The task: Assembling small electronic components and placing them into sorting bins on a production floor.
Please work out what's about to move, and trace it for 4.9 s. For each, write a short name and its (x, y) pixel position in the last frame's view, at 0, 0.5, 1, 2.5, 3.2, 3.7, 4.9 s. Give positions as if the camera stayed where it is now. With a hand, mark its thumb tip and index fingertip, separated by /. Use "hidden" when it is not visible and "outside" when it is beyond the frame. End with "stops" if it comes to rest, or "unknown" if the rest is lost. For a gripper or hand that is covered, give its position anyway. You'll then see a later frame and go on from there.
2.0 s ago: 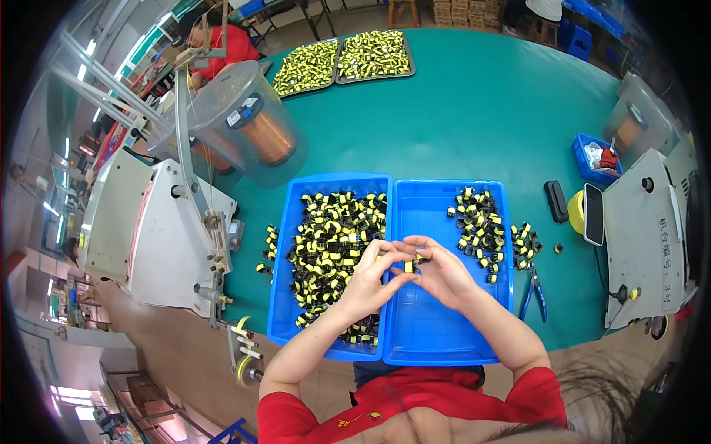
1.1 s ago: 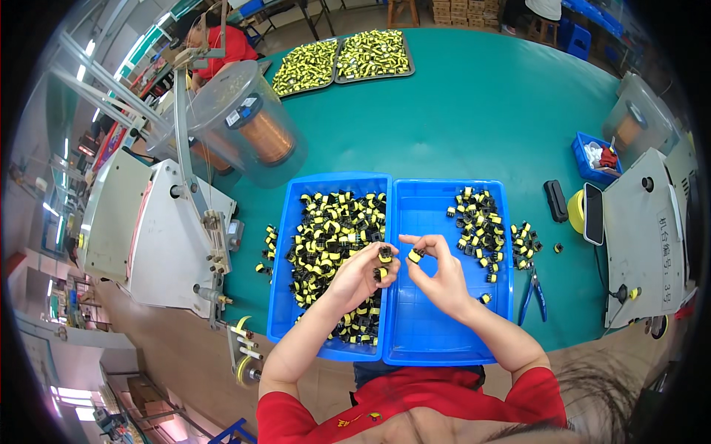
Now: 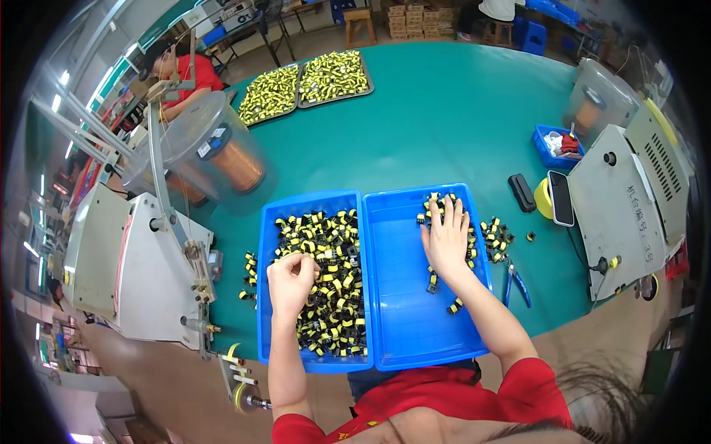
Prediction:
handful of yellow and black coil components: (442, 216) (434, 217) (418, 226) (406, 237) (396, 281) (401, 287) (400, 289)
left hand: (305, 259)/(314, 268) (313, 249)/(319, 259) (319, 248)/(325, 259) (322, 247)/(328, 257) (369, 273)/(359, 251) (347, 257)/(366, 250) (353, 266)/(363, 254)
right hand: (426, 225)/(435, 204) (415, 220)/(424, 200) (401, 233)/(404, 213) (388, 234)/(396, 220) (392, 247)/(369, 256) (399, 243)/(379, 272) (393, 255)/(386, 266)

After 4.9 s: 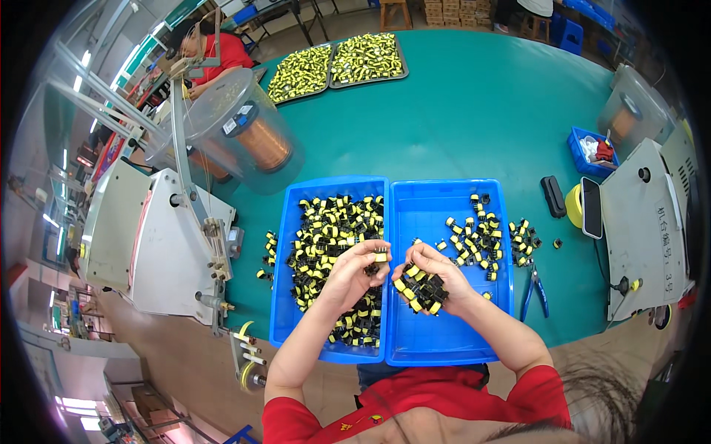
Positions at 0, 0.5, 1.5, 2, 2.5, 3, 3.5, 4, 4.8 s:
handful of yellow and black coil components: (421, 287) (419, 294) (432, 267) (427, 276) (430, 283) (427, 272) (423, 279) (426, 269) (429, 273)
left hand: (375, 256)/(387, 245) (390, 265)/(394, 253) (399, 271)/(392, 255) (378, 249)/(382, 256) (394, 261)/(401, 256) (330, 240)/(324, 235) (400, 275)/(401, 252) (376, 249)/(388, 231) (385, 258)/(394, 233)
right hand: (417, 249)/(409, 259) (416, 253)/(397, 251) (434, 244)/(412, 244) (423, 247)/(402, 246) (424, 249)/(399, 251) (425, 252)/(408, 251) (416, 258)/(400, 252) (422, 250)/(414, 247) (423, 255)/(413, 251)

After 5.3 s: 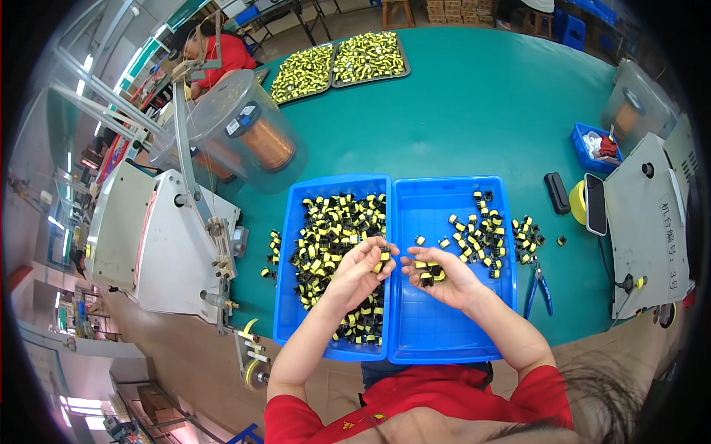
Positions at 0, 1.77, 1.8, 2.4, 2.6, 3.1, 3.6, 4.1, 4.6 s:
handful of yellow and black coil components: (429, 272) (434, 270) (434, 269) (428, 281) (425, 286) (425, 263) (421, 276) (417, 279) (424, 253)
left hand: (373, 245)/(388, 242) (392, 256)/(402, 246) (392, 256)/(401, 245) (401, 269)/(391, 257) (404, 266)/(401, 254) (373, 249)/(395, 253) (402, 268)/(396, 255) (388, 257)/(395, 251) (379, 245)/(396, 243)
right hand: (421, 250)/(409, 251) (428, 238)/(411, 244) (430, 237)/(413, 243) (423, 239)/(398, 242) (419, 244)/(396, 246) (430, 240)/(416, 242) (418, 246)/(396, 247) (409, 262)/(391, 246) (419, 263)/(416, 233)

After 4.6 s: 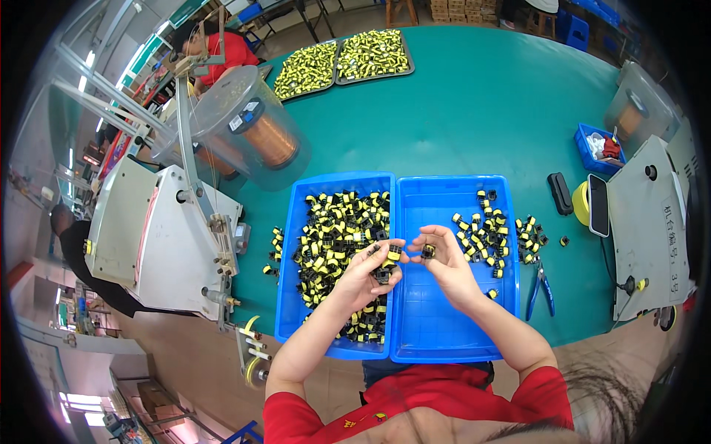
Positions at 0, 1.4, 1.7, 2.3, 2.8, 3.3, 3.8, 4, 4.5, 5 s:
handful of yellow and black coil components: (472, 238) (472, 238) (472, 238) (464, 237) (451, 237) (446, 244) (441, 241) (431, 263) (438, 267) (439, 267)
left hand: (383, 243)/(399, 241) (388, 253)/(396, 247) (324, 237)/(312, 226) (315, 293)/(303, 290) (338, 276)/(322, 262) (395, 246)/(397, 237) (384, 245)/(385, 236) (404, 257)/(398, 235) (400, 257)/(401, 232) (410, 262)/(409, 241)
right hand: (423, 262)/(419, 232) (409, 265)/(412, 237) (438, 254)/(441, 231) (421, 242)/(442, 211) (420, 238)/(431, 217) (417, 247)/(430, 224) (424, 234)/(435, 228) (423, 231)/(415, 239) (435, 248)/(419, 250) (437, 251)/(418, 245)

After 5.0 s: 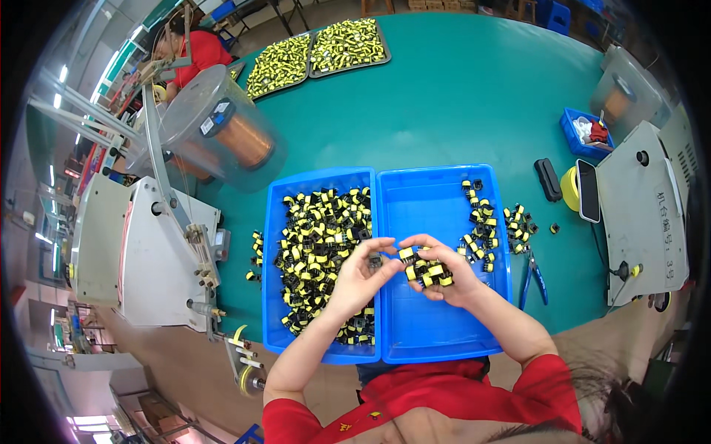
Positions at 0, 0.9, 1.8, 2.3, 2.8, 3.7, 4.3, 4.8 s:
handful of yellow and black coil components: (427, 270) (433, 261) (432, 273) (434, 268) (430, 276) (432, 273) (429, 287) (435, 268)
left hand: (395, 262)/(393, 240) (372, 248)/(393, 250) (413, 276)/(410, 258) (402, 269)/(388, 256) (368, 241)/(390, 254) (387, 259)/(379, 250) (392, 263)/(397, 257) (389, 255)/(400, 246)
right hand: (423, 249)/(403, 243) (440, 229)/(409, 235) (435, 247)/(405, 238) (433, 235)/(414, 235) (424, 251)/(404, 239) (427, 242)/(413, 245) (420, 246)/(395, 237) (441, 233)/(423, 240)

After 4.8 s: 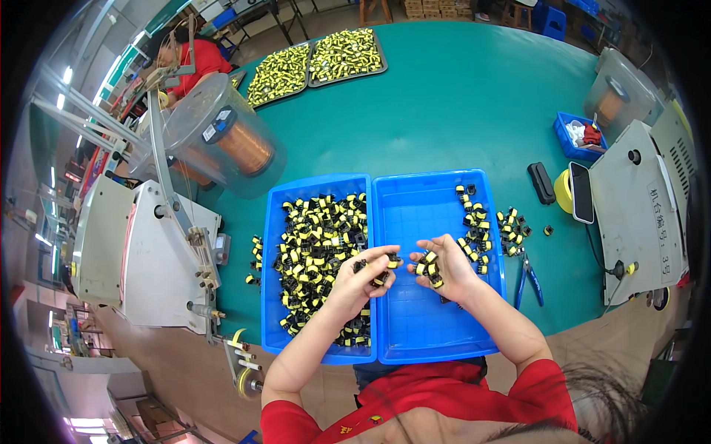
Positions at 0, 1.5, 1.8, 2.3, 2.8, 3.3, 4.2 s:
handful of yellow and black coil components: (429, 269) (411, 275) (411, 271) (413, 270) (421, 276) (423, 262) (415, 285)
left hand: (384, 257)/(395, 248) (382, 263)/(384, 246) (374, 255)/(376, 236) (360, 249)/(375, 240) (369, 246)/(390, 242) (389, 257)/(399, 250) (407, 277)/(402, 261)
right hand: (435, 236)/(418, 243) (406, 248)/(391, 253) (407, 247)/(391, 250) (401, 251)/(392, 251) (410, 256)/(398, 251) (404, 266)/(402, 243) (414, 250)/(393, 252)

